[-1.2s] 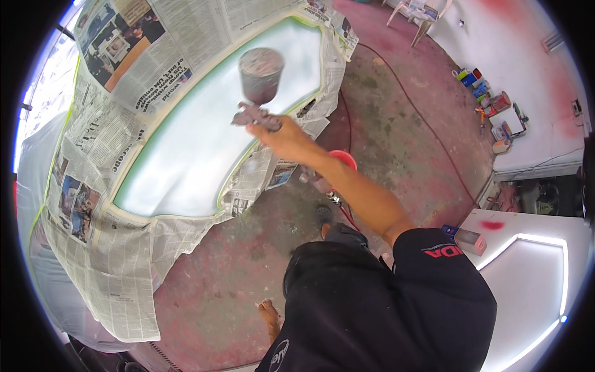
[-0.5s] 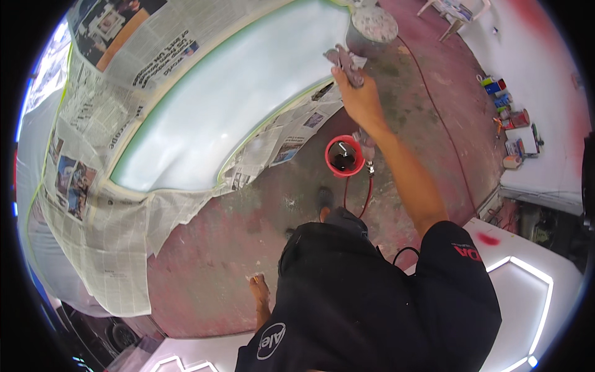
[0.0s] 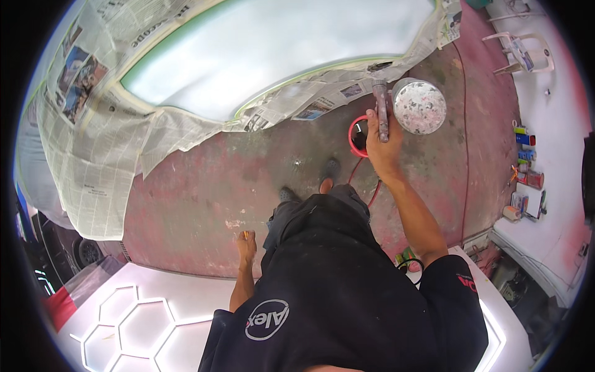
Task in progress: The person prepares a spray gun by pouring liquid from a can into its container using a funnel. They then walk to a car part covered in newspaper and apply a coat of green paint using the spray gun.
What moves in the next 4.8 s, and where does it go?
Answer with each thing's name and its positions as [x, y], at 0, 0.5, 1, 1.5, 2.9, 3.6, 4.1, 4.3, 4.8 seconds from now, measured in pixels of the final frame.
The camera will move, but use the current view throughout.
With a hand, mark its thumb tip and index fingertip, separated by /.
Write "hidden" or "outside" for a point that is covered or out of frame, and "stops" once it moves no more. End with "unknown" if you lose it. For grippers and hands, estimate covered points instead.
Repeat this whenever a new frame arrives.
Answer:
paint spray gun with cup: [392, 104] [291, 134] [258, 146] [248, 147] [455, 78] [453, 72] [461, 62] [473, 55] [412, 55]
left hand: [251, 231]/[252, 234] [245, 244]/[246, 247] [237, 253]/[239, 256] [230, 256]/[231, 260] [240, 216]/[239, 220] [245, 221]/[243, 224] [247, 220]/[245, 223] [248, 222]/[246, 225] [251, 226]/[250, 230]
right hand: [368, 112]/[378, 99] [283, 152]/[281, 138] [262, 162]/[262, 149] [246, 165]/[251, 154] [440, 74]/[428, 86] [440, 75]/[429, 76] [450, 64]/[440, 60] [460, 50]/[447, 61] [395, 68]/[386, 74]

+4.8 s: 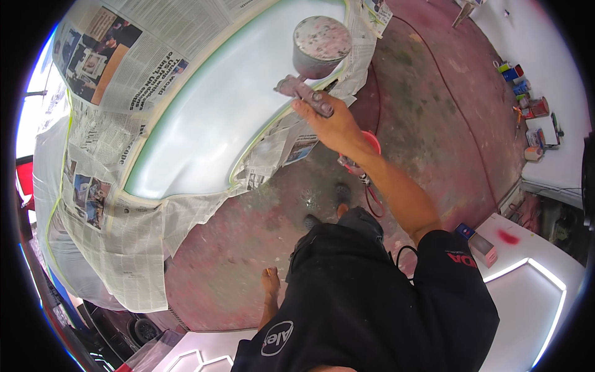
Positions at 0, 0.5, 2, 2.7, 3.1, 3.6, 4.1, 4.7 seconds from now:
paint spray gun with cup: [309, 79] [293, 89] [195, 161] [176, 198] [223, 160] [250, 162] [314, 124] [302, 138]
left hand: [274, 267]/[274, 271] [282, 271]/[283, 275] [284, 285]/[286, 287] [286, 293]/[288, 295] [281, 289]/[283, 291] [271, 281]/[274, 284] [271, 279]/[272, 282] [260, 274]/[261, 277]
right hand: [294, 103]/[300, 106] [275, 117]/[283, 118] [192, 188]/[204, 177] [179, 221]/[192, 216] [218, 183]/[233, 182] [244, 186]/[256, 181] [292, 145]/[302, 143] [289, 166]/[293, 157]

